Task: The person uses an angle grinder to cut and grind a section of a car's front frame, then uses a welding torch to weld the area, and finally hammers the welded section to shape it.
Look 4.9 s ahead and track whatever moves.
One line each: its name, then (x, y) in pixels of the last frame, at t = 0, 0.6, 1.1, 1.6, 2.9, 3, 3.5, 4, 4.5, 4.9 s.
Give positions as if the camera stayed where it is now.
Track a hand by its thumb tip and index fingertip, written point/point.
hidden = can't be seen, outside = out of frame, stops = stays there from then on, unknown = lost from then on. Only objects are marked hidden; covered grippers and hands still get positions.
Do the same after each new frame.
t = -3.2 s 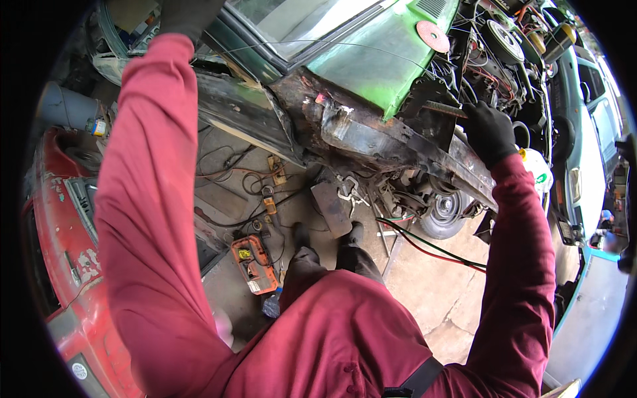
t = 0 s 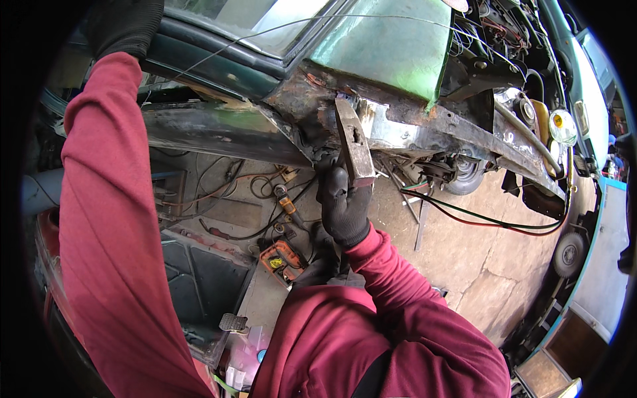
steel hammer: (353, 144) (343, 139) (320, 147) (332, 132) (315, 132) (312, 139) (330, 152) (341, 145) (310, 133) (313, 138)
right hand: (328, 172)/(322, 169) (321, 169)/(321, 160) (307, 175)/(309, 163) (313, 170)/(315, 160) (310, 162)/(309, 162) (309, 161)/(308, 162) (320, 169)/(313, 165) (324, 172)/(316, 169) (309, 163)/(306, 168) (323, 163)/(311, 169)

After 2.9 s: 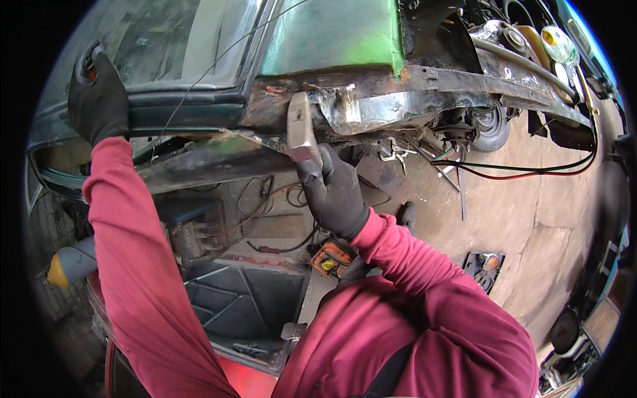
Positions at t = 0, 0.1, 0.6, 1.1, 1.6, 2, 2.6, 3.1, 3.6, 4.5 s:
steel hammer: (303, 134) (302, 142) (323, 149) (331, 138) (298, 137) (301, 141) (406, 196) (487, 36) (443, 6) (447, 50)
small orange lighter: (91, 72) (90, 74) (90, 75) (92, 72) (91, 74) (88, 76) (107, 66) (101, 69) (97, 86) (121, 84)
left hand: (99, 50)/(94, 46) (98, 51)/(93, 48) (98, 51)/(93, 50) (98, 51)/(94, 51) (98, 51)/(94, 50) (98, 52)/(94, 51) (107, 50)/(101, 43) (103, 60)/(98, 53) (94, 66)/(89, 62) (108, 84)/(102, 76)
right hand: (301, 164)/(306, 164) (300, 163)/(305, 164) (312, 168)/(310, 166) (319, 168)/(316, 168) (300, 165)/(305, 170) (309, 162)/(307, 170) (415, 225)/(419, 208) (519, 61)/(512, 39) (476, 30)/(460, 18) (528, 182)/(531, 154)

